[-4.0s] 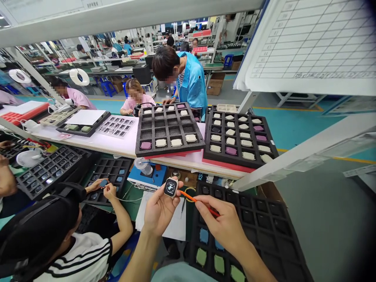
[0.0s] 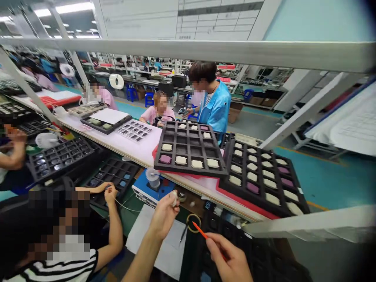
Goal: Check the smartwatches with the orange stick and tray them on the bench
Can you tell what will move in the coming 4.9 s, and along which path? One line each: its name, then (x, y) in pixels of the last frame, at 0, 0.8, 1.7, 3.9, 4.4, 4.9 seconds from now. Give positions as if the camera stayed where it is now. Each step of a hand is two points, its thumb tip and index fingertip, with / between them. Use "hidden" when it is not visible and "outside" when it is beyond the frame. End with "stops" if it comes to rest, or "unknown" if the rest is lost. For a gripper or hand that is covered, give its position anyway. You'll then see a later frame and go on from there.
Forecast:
orange stick: hidden (218, 243) (227, 242) hidden hidden (231, 242)
cream smartwatch: (174, 199) (190, 208) (201, 218) (189, 147) stops
cream smartwatch: (182, 126) (182, 126) (182, 126) (184, 122) (189, 147) (198, 210)
left hand: (179, 196)/(180, 192) (184, 203)/(190, 196) (191, 207)/(205, 209) (189, 125)/(185, 122) (196, 148)/(194, 142) (194, 207)/(204, 204)

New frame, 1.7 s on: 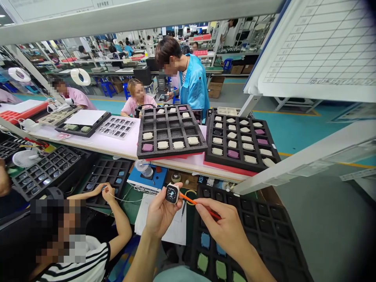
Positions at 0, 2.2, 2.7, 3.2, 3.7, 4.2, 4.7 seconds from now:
orange stick: (199, 206) hidden hidden (202, 205) (207, 210) stops
cream smartwatch: (172, 193) (162, 134) stops
cream smartwatch: (160, 111) (157, 109) (159, 132) (174, 187) (177, 194) (179, 197) (181, 197)
left hand: (167, 187)/(180, 185) (162, 112)/(158, 109) (163, 133)/(162, 127) (168, 185)/(178, 181) (172, 190)/(184, 186) (174, 191)/(186, 188) (176, 191)/(189, 187)

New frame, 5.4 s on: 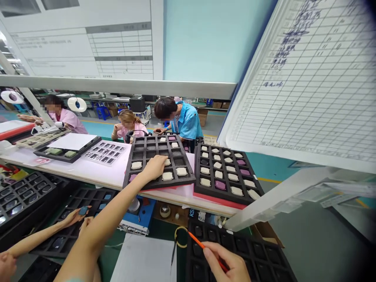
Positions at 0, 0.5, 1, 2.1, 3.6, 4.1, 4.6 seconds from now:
orange stick: (202, 246) hidden hidden (196, 267) hidden hidden (208, 250)
cream smartwatch: (162, 139) (162, 136) (156, 136) (164, 248) (178, 160) (180, 165) (180, 165)
cream smartwatch: (175, 145) (175, 145) (175, 145) (175, 145) (175, 145) (169, 149) (161, 156)
left hand: (164, 163)/(168, 157) (167, 140)/(163, 136) (157, 138)/(156, 136) (159, 244)/(170, 236) (179, 157)/(181, 150) unknown

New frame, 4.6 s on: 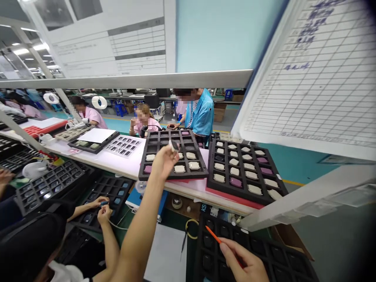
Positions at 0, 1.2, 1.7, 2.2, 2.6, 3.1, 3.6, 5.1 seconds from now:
orange stick: (216, 238) (190, 254) (171, 247) (159, 245) (178, 249) (179, 263) (177, 257) hidden
cream smartwatch: (173, 147) (148, 226) (133, 233) (115, 239) (144, 228) (153, 229) (151, 228) (152, 149)
left hand: (172, 148)/(176, 147) (145, 222)/(154, 214) (129, 232)/(139, 222) (114, 244)/(121, 228) (142, 232)/(143, 217) (156, 238)/(147, 223) (155, 237)/(144, 222) (151, 148)/(156, 144)
right hand: (219, 246)/(213, 243) (189, 258)/(187, 254) (171, 255)/(174, 248) (162, 256)/(166, 251) (177, 252)/(175, 250) (178, 262)/(172, 256) (177, 259)/(170, 252) unknown

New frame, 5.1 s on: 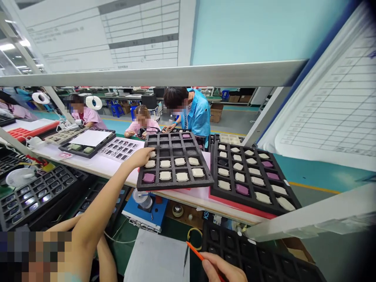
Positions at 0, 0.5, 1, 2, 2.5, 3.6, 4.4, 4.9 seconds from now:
orange stick: hidden hidden hidden (211, 274) (216, 277) (263, 275) (270, 281) (265, 276)
purple smartwatch: (186, 136) (186, 138) (186, 141) (176, 251) (181, 258) (168, 151) stops
cream smartwatch with green sticker: (224, 185) (224, 185) (224, 185) (224, 185) (224, 185) (224, 177) (236, 200) (230, 209)

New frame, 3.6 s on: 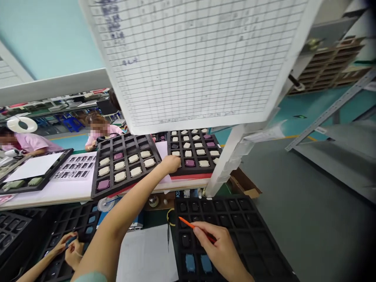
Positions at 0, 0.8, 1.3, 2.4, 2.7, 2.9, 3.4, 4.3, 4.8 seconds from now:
orange stick: (192, 226) (197, 228) (195, 226) (183, 219) (184, 220) (183, 219) (179, 221) (187, 218) (191, 220)
cream smartwatch with green sticker: (176, 163) (172, 180) (166, 189) (159, 209) (159, 210) (158, 211) (128, 154) stops
left hand: (178, 166)/(178, 166) (168, 178)/(176, 172) (162, 189)/(171, 180) (154, 204)/(165, 200) (154, 204)/(166, 200) (154, 205)/(166, 201) (129, 157)/(131, 151) (154, 155)/(154, 150) (190, 171)/(190, 168)
right hand: (194, 228)/(187, 229) (199, 229)/(192, 229) (196, 227)/(191, 225) (184, 220)/(178, 217) (185, 221)/(178, 218) (183, 221)/(176, 218) (181, 225)/(178, 222) (188, 218)/(184, 219) unknown

